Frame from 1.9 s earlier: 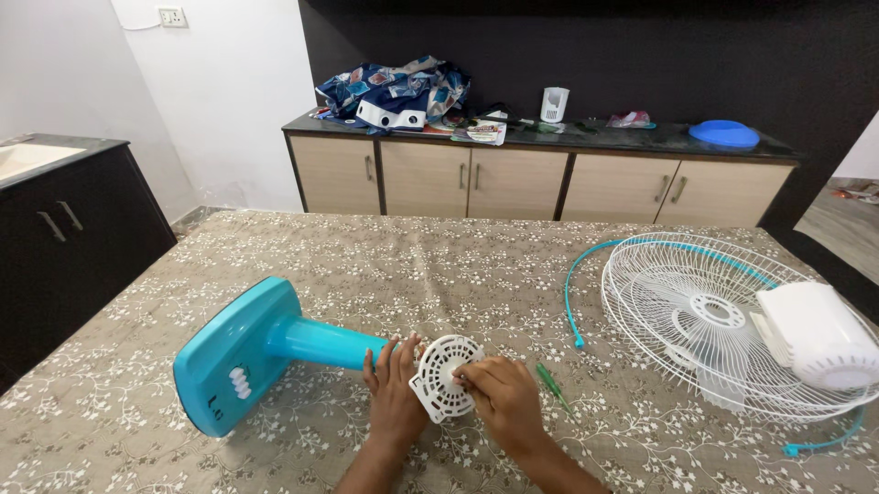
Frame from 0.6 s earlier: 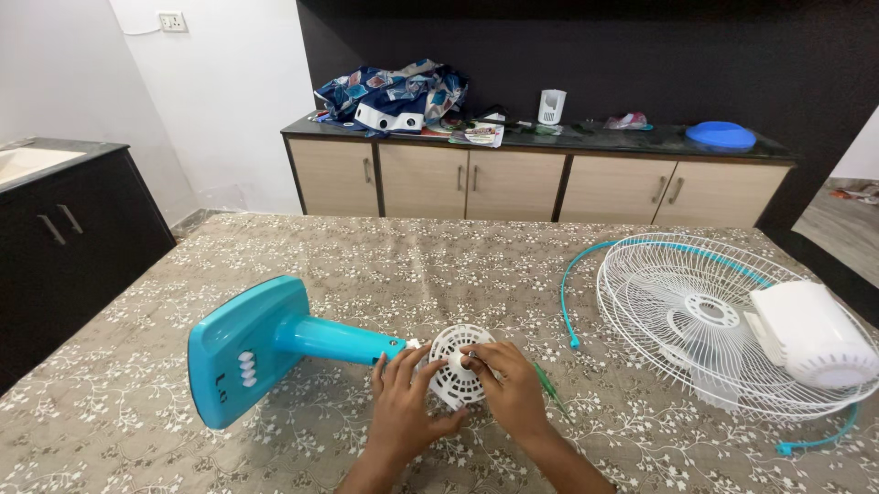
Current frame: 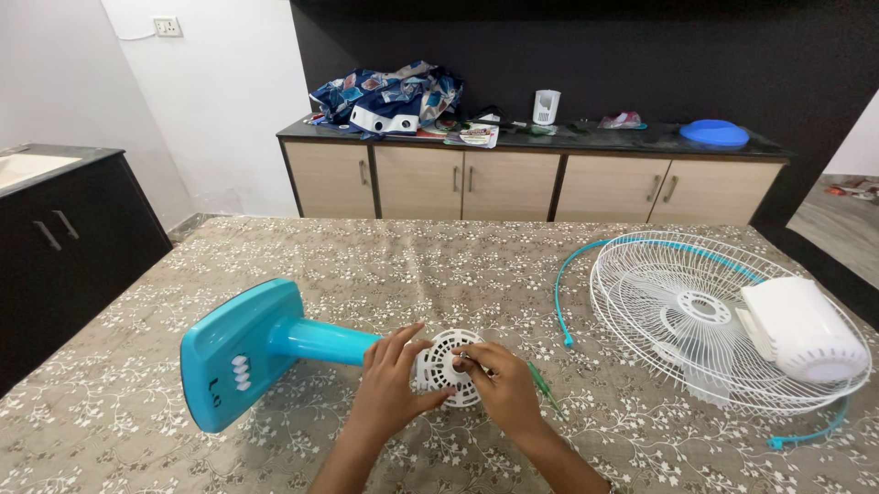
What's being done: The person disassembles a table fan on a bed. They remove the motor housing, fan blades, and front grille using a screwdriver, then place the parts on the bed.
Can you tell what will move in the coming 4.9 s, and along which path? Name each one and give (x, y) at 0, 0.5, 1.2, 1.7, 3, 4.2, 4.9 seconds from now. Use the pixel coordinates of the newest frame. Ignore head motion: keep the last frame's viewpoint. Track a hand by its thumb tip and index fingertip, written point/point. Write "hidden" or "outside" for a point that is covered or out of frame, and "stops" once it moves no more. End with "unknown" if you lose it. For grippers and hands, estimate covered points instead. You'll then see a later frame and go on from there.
left hand: (451, 393)/(428, 342) (459, 385)/(452, 360) (459, 382)/(436, 336) (458, 381)/(444, 354) (462, 386)/(454, 368) (459, 378)/(456, 366) (459, 376)/(459, 365)
right hand: (459, 364)/(455, 351) (460, 380)/(458, 363) (460, 379)/(458, 362) (460, 380)/(458, 365) (462, 379)/(460, 362) (479, 370)/(466, 357) (478, 438)/(491, 336)

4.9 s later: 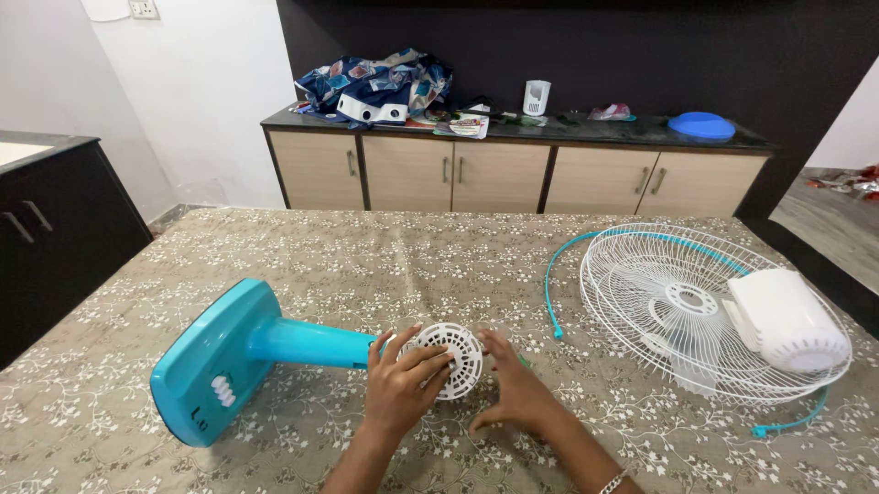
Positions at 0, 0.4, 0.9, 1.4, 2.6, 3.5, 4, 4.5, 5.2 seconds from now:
right hand: (469, 429)/(482, 327) (446, 406)/(462, 339) (447, 409)/(466, 343) (442, 410)/(464, 345) (584, 330)/(591, 330) (576, 350)/(580, 346) (577, 364)/(578, 358) (582, 343)/(581, 336) (577, 356)/(577, 353)

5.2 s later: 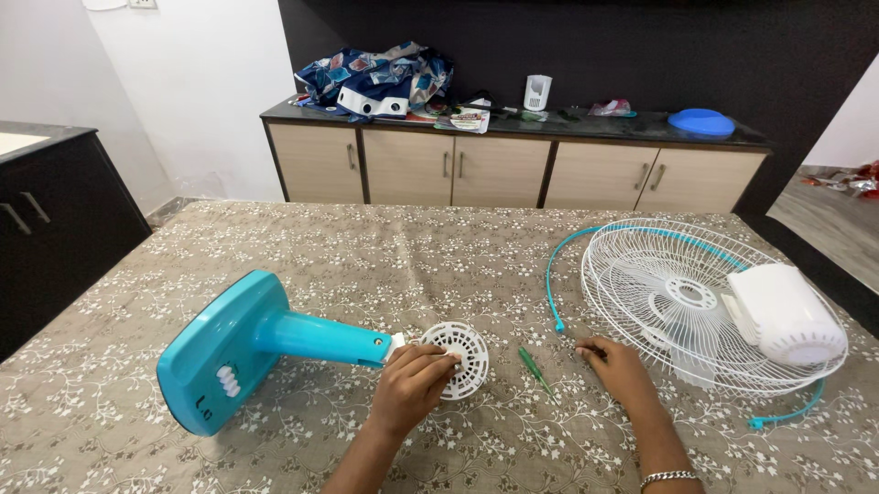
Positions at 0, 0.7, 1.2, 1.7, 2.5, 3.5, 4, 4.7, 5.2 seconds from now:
round white slotted motor cover: (455, 358) (455, 358) (455, 358) (456, 359) (454, 364) (459, 381) (476, 442) (591, 354) (622, 402)
left hand: (455, 368)/(455, 359) (456, 369)/(456, 357) (458, 369)/(456, 358) (455, 368)/(455, 359) (455, 365)/(437, 340) (471, 411)/(439, 321) (467, 408)/(448, 336) (412, 347)/(402, 335) (410, 348)/(399, 339)
right hand: (577, 352)/(577, 349) (513, 341)/(509, 332) (512, 348)/(510, 342) (579, 350)/(580, 348) (478, 355)/(478, 356) (492, 353)/(477, 357) (482, 404)/(478, 405) (616, 332)/(611, 339) (608, 363)/(612, 359)

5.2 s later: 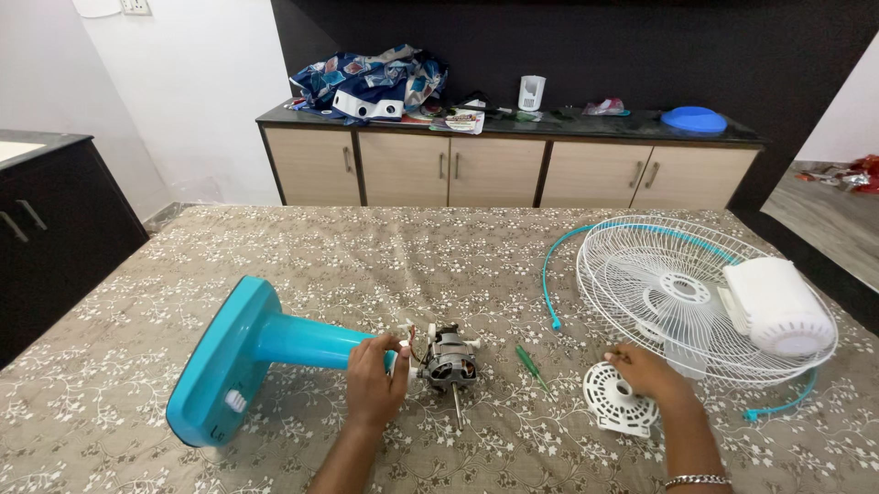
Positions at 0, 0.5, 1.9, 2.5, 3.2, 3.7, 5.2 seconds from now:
teal fan base and stand: (254, 349) (249, 351) (254, 351) (254, 348) (254, 341) (244, 324) (291, 283)
grey metal fan motor: (449, 361) (449, 361) (453, 359) (447, 359) (445, 369) (423, 373) (429, 370)
left hand: (407, 348)/(396, 339) (403, 349)/(391, 343) (451, 385)/(439, 388) (328, 336)/(290, 349) (332, 338)/(345, 325) (278, 358)/(308, 310) (367, 335)/(392, 341)
right hand: (604, 358)/(608, 354) (561, 354)/(565, 354) (558, 353)/(564, 351) (480, 332)/(479, 343) (468, 357)/(471, 348) (456, 335)/(457, 323) (463, 350)/(472, 338)

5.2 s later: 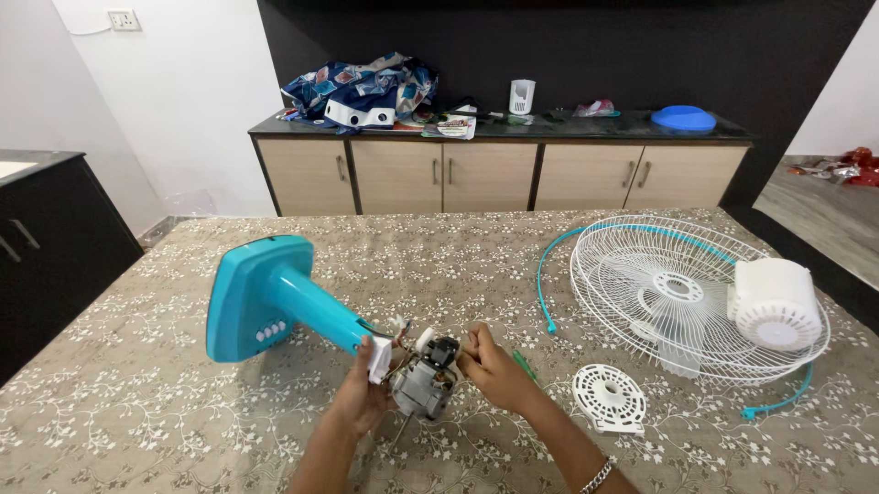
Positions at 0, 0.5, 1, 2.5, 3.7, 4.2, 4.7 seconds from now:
teal fan base and stand: (284, 296) (310, 282) (308, 285) (353, 270) (393, 250) (364, 269) (342, 273)
grey metal fan motor: (426, 380) (430, 388) (429, 385) (463, 358) (470, 345) (465, 357) (452, 365)
left hand: (362, 346)/(389, 351) (390, 342)/(398, 356) (408, 362)/(404, 362) (398, 338)/(409, 333) (463, 380)/(447, 339) (427, 343)/(415, 341) (377, 313)/(381, 329)
right hand: (460, 358)/(468, 345) (466, 382)/(474, 361) (441, 442)/(454, 377) (478, 344)/(497, 340) (501, 331)/(493, 340) (484, 340)/(502, 337) (466, 357)/(490, 345)

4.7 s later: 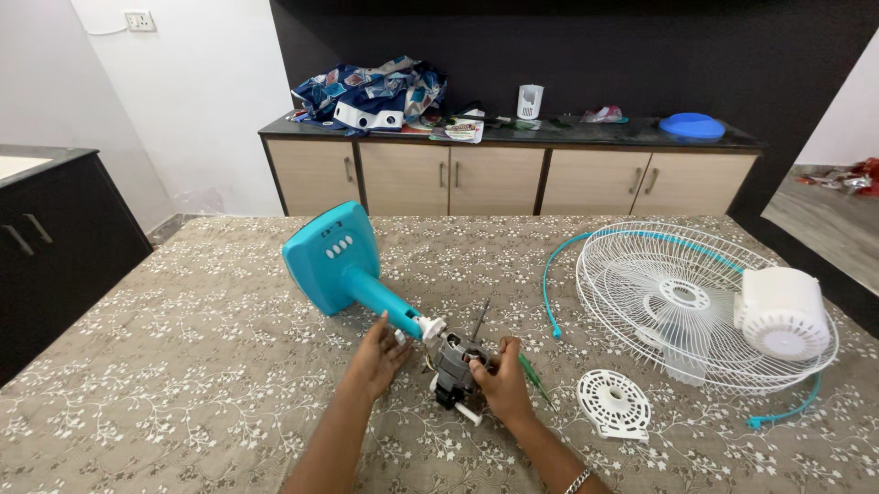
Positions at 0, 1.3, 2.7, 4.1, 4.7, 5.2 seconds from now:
teal fan base and stand: (350, 274) (271, 390) stops
grey metal fan motor: (459, 369) (449, 360) (451, 352) (457, 358) (455, 363) (449, 361)
left hand: (384, 315)/(388, 331) (350, 364)/(327, 375) (433, 375)/(442, 327) (437, 379)/(441, 357) stops
right hand: (472, 362)/(497, 350) (449, 386)/(475, 337) (479, 344)/(485, 338) (459, 356)/(457, 346) (459, 350)/(457, 348) (455, 347)/(454, 345)

